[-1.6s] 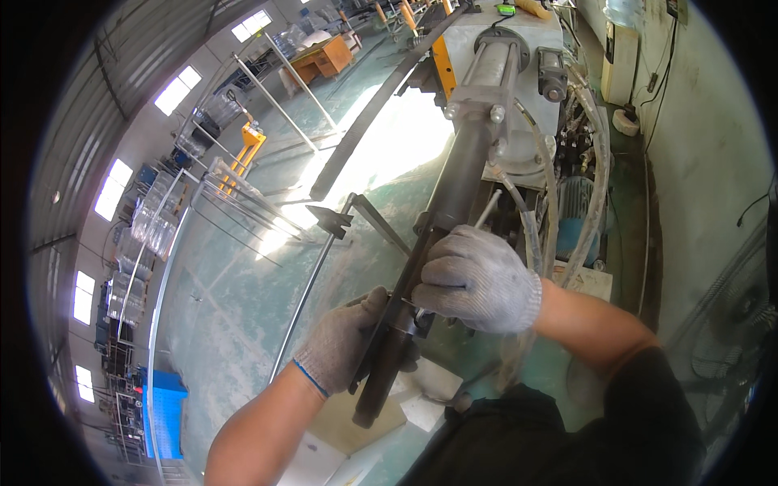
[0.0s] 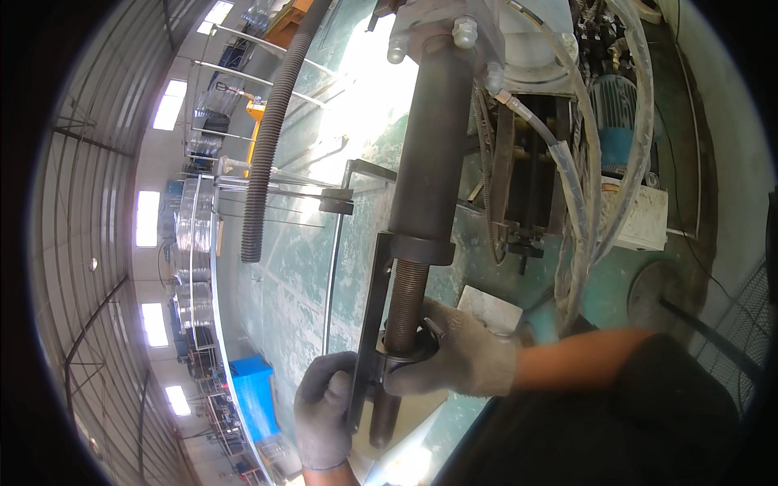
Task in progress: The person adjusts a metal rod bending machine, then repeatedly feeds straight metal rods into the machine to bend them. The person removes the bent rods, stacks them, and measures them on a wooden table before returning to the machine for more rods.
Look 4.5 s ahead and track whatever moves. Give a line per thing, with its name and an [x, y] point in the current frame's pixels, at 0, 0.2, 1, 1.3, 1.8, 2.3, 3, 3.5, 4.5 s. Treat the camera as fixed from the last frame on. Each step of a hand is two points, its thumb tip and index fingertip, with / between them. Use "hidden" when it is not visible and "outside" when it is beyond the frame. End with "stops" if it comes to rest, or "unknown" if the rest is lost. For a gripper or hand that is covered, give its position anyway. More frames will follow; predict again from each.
silver hex key: [430, 328] [447, 339] [438, 337] [431, 334] [443, 326] [444, 324] [449, 324] [451, 344] hidden
round metal collar nut: [404, 362] [400, 365] [397, 366] [397, 365] [403, 362] [408, 356] [422, 326] [417, 331] [436, 314]
left hand: [341, 371]/[352, 361] [343, 369]/[348, 360] [341, 366]/[347, 358] [342, 369]/[346, 355] [325, 405]/[327, 381] [307, 460]/[309, 431] outside/[327, 474] [313, 459]/[307, 446] [315, 449]/[308, 411]
right hand: [398, 383]/[396, 326] [403, 393]/[393, 330] [396, 393]/[396, 342] [389, 390]/[395, 341] [398, 386]/[396, 347] [397, 378]/[398, 344] [444, 359]/[421, 320] [444, 362]/[408, 317] [451, 353]/[446, 319]

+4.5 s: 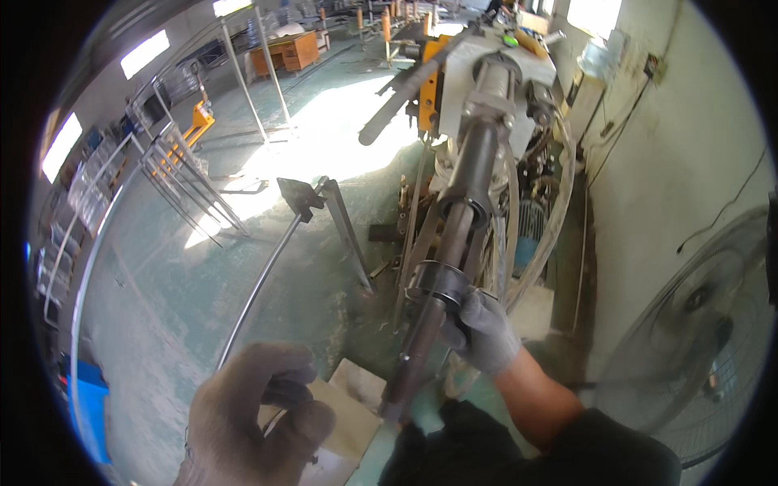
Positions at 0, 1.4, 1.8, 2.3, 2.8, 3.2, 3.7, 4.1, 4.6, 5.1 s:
silver hex key: hidden [424, 317] [424, 307] [425, 313] [410, 294] [409, 288] [384, 286] [359, 304] [362, 294] [387, 326]
round metal collar nut: [440, 283] [427, 298] [412, 294] [437, 297] [428, 298] [432, 298] [433, 299] [444, 298] [426, 292] [430, 284]
left hand: [336, 405]/[303, 359] [469, 277]/[393, 264] [454, 273]/[385, 254] [476, 280]/[412, 268] [473, 279]/[399, 262] [475, 279]/[400, 267] [482, 276]/[401, 262] [484, 286]/[409, 255] [454, 282]/[405, 265] [447, 276]/[428, 276]
right hand: [465, 306]/[433, 301] [429, 324]/[423, 314] [424, 325]/[425, 308] [427, 322]/[428, 320] [418, 309]/[419, 315] [410, 303]/[412, 311] [376, 316]/[384, 304] [359, 297]/[362, 292] [349, 301]/[342, 299] [395, 317]/[369, 324]

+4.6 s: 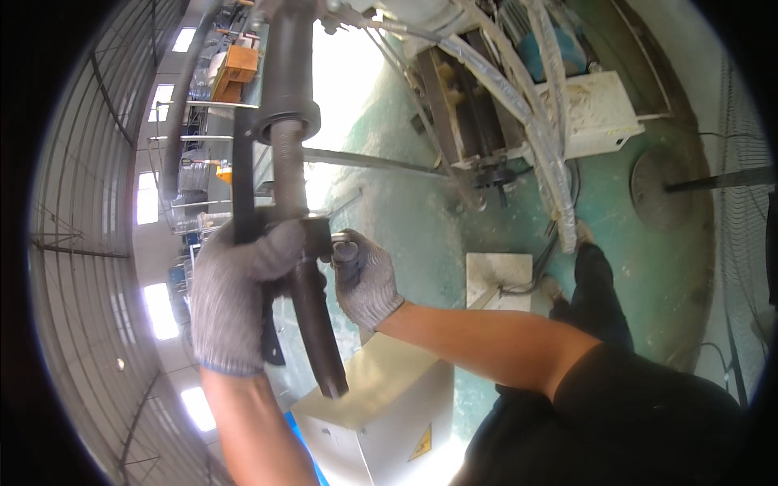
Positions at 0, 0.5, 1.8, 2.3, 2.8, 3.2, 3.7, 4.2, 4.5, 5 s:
silver hex key: [342, 239] [358, 265] [340, 243] [330, 236] [326, 240] [326, 266] [342, 226] [364, 221] hidden hidden
round metal collar nut: [310, 238] [310, 226] [303, 252] [314, 238] [313, 243] [316, 241] [309, 227] [308, 224] [313, 224] [317, 227]
left hand: [299, 222]/[292, 220] [304, 214]/[314, 214] [293, 221]/[269, 233] [309, 200]/[283, 230] [304, 202]/[276, 228] [304, 201]/[286, 212] [298, 223]/[304, 219] [306, 202]/[319, 217] [313, 216]/[318, 232] [238, 399]/[223, 365]
right hand: [332, 256]/[327, 258] [354, 255]/[345, 273] [338, 275]/[332, 257] [330, 261]/[318, 255] [330, 260]/[320, 256] [320, 257]/[325, 252] [339, 234]/[330, 248] [359, 240]/[351, 256] [354, 249]/[351, 247] [402, 233]/[390, 245]

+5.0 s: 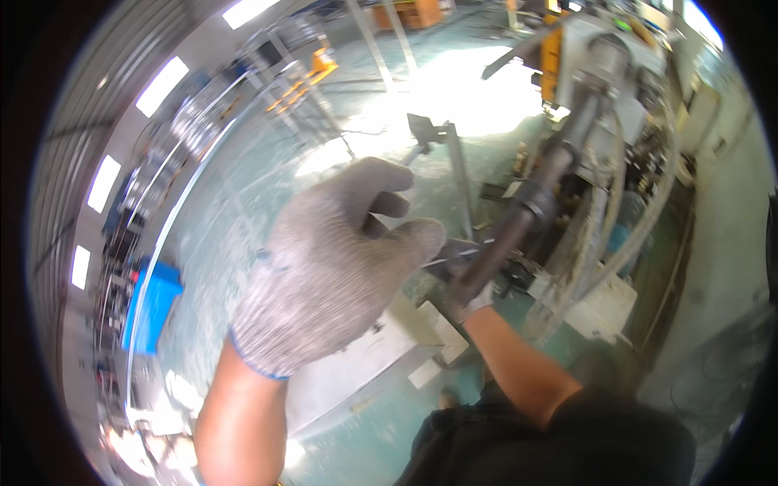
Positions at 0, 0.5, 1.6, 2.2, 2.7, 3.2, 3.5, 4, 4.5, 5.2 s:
silver hex key: hidden hidden hidden hidden [242, 329] [310, 290] [333, 260] [378, 205] [384, 205] [466, 35]
dark metal stop plate: [424, 130] [424, 130] [424, 130] [424, 130] [424, 130] [424, 130] [424, 130] [415, 131] [406, 116] [400, 67]
left hand: [413, 238]/[386, 195] [201, 484]/[200, 476] [219, 427]/[221, 426] [208, 340]/[214, 338] [245, 280]/[251, 282] [298, 197]/[305, 197] [351, 135]/[358, 129] [434, 126]/[443, 133] [431, 127]/[436, 135] [435, 97]/[439, 102]
right hand: [474, 250]/[458, 247] [438, 390]/[441, 387] [257, 359]/[259, 358] [237, 381]/[243, 386] [242, 338]/[242, 338] [300, 297]/[300, 305] [325, 265]/[324, 271] [368, 213]/[367, 217] [375, 212]/[373, 215] [453, 41]/[462, 36]

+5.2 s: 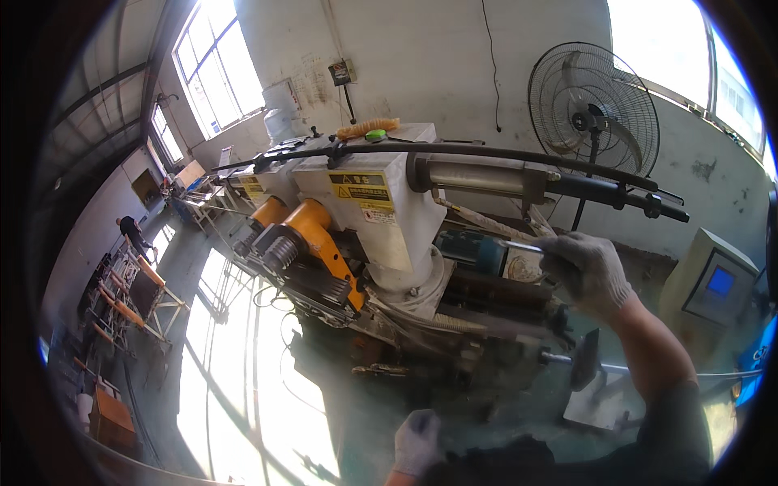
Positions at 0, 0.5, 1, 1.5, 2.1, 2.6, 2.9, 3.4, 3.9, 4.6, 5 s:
silver hex key: [525, 247] [383, 128] hidden hidden hidden hidden hidden hidden hidden hidden hidden
left hand: [435, 419]/[432, 417] [336, 437]/[342, 438] [286, 402]/[290, 407] [245, 370]/[250, 374] [193, 368]/[197, 371] [167, 351]/[170, 353] [144, 332]/[146, 334] [123, 307]/[123, 307] [115, 297]/[114, 297] [120, 298]/[119, 300] [119, 303]/[119, 304]
right hand: [551, 258]/[542, 242] [401, 130]/[404, 129] [388, 134]/[405, 129] [221, 170]/[229, 169] [205, 305]/[211, 304] [157, 319]/[160, 319] [200, 314]/[201, 317] [191, 321]/[190, 321] [148, 292]/[151, 292] [154, 291]/[156, 283] [158, 289]/[160, 289]

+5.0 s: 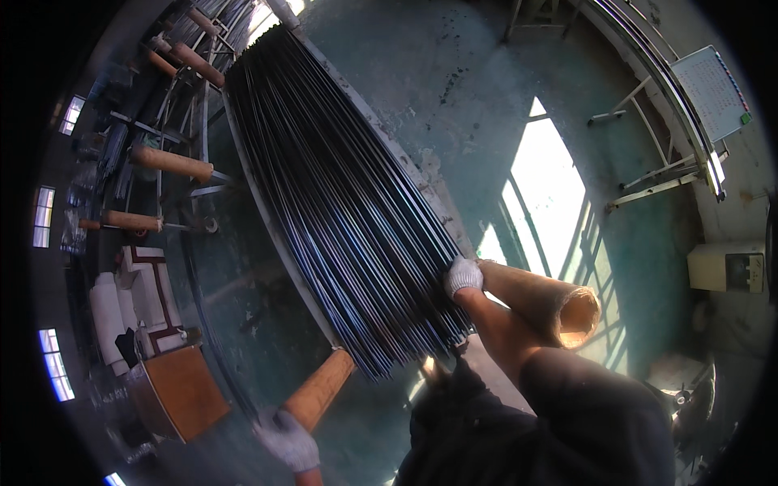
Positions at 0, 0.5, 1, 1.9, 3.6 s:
bunch of straight metal rods: [395, 188] [396, 194] [392, 197] [399, 219] outside
left hand: [279, 416]/[277, 412] [275, 415]/[272, 414] [276, 414]/[276, 413] [405, 402]/[398, 392] outside
right hand: [452, 269]/[456, 268] [439, 286]/[453, 277] [436, 293]/[447, 287] [483, 391]/[496, 379] outside

